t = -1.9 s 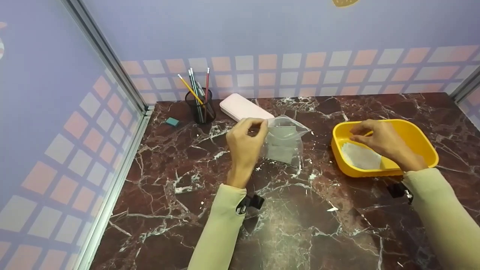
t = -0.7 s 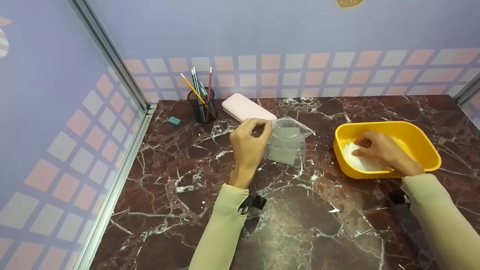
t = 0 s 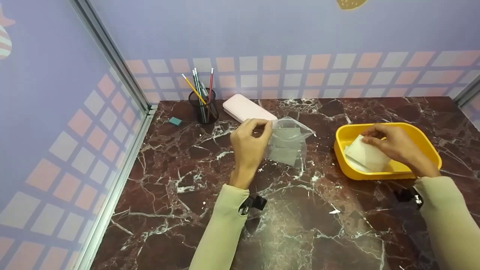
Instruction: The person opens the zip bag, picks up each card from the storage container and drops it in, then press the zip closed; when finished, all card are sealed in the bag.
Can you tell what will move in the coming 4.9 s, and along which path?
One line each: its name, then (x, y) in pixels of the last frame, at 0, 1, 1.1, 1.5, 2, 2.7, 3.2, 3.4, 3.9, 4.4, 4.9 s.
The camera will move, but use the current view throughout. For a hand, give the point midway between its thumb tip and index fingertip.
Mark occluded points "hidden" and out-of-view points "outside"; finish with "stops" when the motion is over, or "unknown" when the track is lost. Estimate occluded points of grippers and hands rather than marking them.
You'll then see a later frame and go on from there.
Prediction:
white square card: (367, 154) (346, 128) (342, 125) (329, 113) (315, 112) (299, 124) (292, 130) (292, 132) (288, 141) (287, 145) (287, 147)
right hand: (360, 135) (358, 107) (355, 105) (352, 101) (341, 106) (318, 116) (309, 120) (309, 121) (303, 127) (299, 130) (297, 133)

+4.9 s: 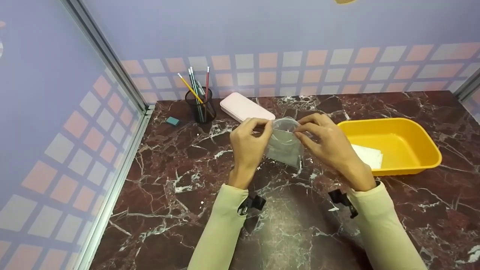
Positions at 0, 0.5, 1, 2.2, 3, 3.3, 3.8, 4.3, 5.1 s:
white square card: (367, 157) (367, 157) (367, 157) (360, 158) (361, 148) (357, 131) (333, 114) hidden hidden
right hand: (294, 130) (317, 115) (339, 125) (349, 147) (355, 123) (361, 108) (355, 101) (346, 102) (314, 115)

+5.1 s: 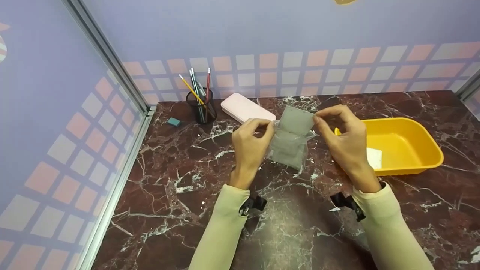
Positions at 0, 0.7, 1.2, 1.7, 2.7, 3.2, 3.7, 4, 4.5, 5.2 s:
white square card: (295, 124) (287, 137) (286, 144) (286, 147) hidden hidden hidden hidden hidden hidden
white square card: (373, 158) (373, 158) (373, 158) (373, 158) (373, 158) (373, 158) (373, 158) (361, 156) (362, 153) (358, 126)
right hand: (314, 115) (302, 123) (297, 129) (296, 133) (344, 119) (349, 136) (347, 145) (347, 145) (352, 137) (365, 104)

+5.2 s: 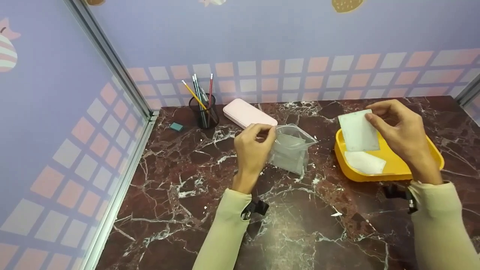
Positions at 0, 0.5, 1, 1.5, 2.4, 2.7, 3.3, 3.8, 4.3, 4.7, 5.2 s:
white square card: (359, 131) (338, 121) (330, 120) (315, 126) (294, 138) (292, 142) (289, 151) (288, 153) hidden hidden hidden
right hand: (365, 109) (356, 108) (354, 109) (335, 118) (310, 129) (307, 130) (301, 138) (309, 131) (339, 122) (349, 132) (351, 145)

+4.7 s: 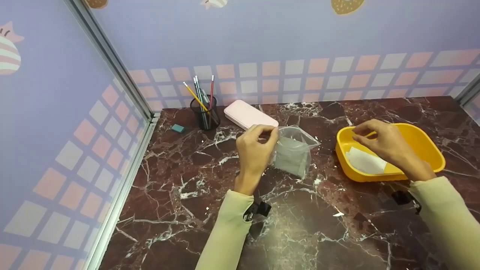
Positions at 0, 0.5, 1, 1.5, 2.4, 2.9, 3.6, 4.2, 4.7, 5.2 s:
white square card: (365, 161) (365, 161) (365, 161) (362, 161) (360, 133) (341, 118) (329, 125) (310, 133) (306, 143) (306, 150)
right hand: (350, 133) (352, 145) (351, 151) (353, 148) (365, 113) (355, 110) (337, 117) (315, 126) (309, 131) (303, 138)

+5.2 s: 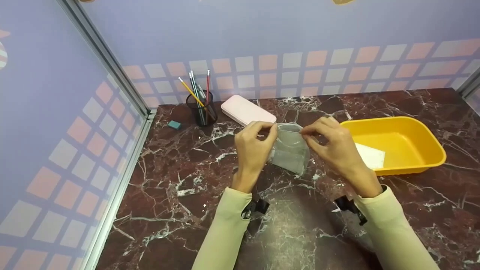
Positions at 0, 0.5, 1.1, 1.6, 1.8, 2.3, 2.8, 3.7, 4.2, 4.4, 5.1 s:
white square card: (371, 157) (371, 157) (371, 157) (371, 157) (371, 157) (371, 157) (371, 157) (366, 153) (374, 138) (376, 129) (339, 109)
right hand: (301, 132) (300, 139) (303, 134) (333, 121) (340, 123) (351, 132) (350, 143) (351, 142) (361, 118) (364, 108) (355, 102)

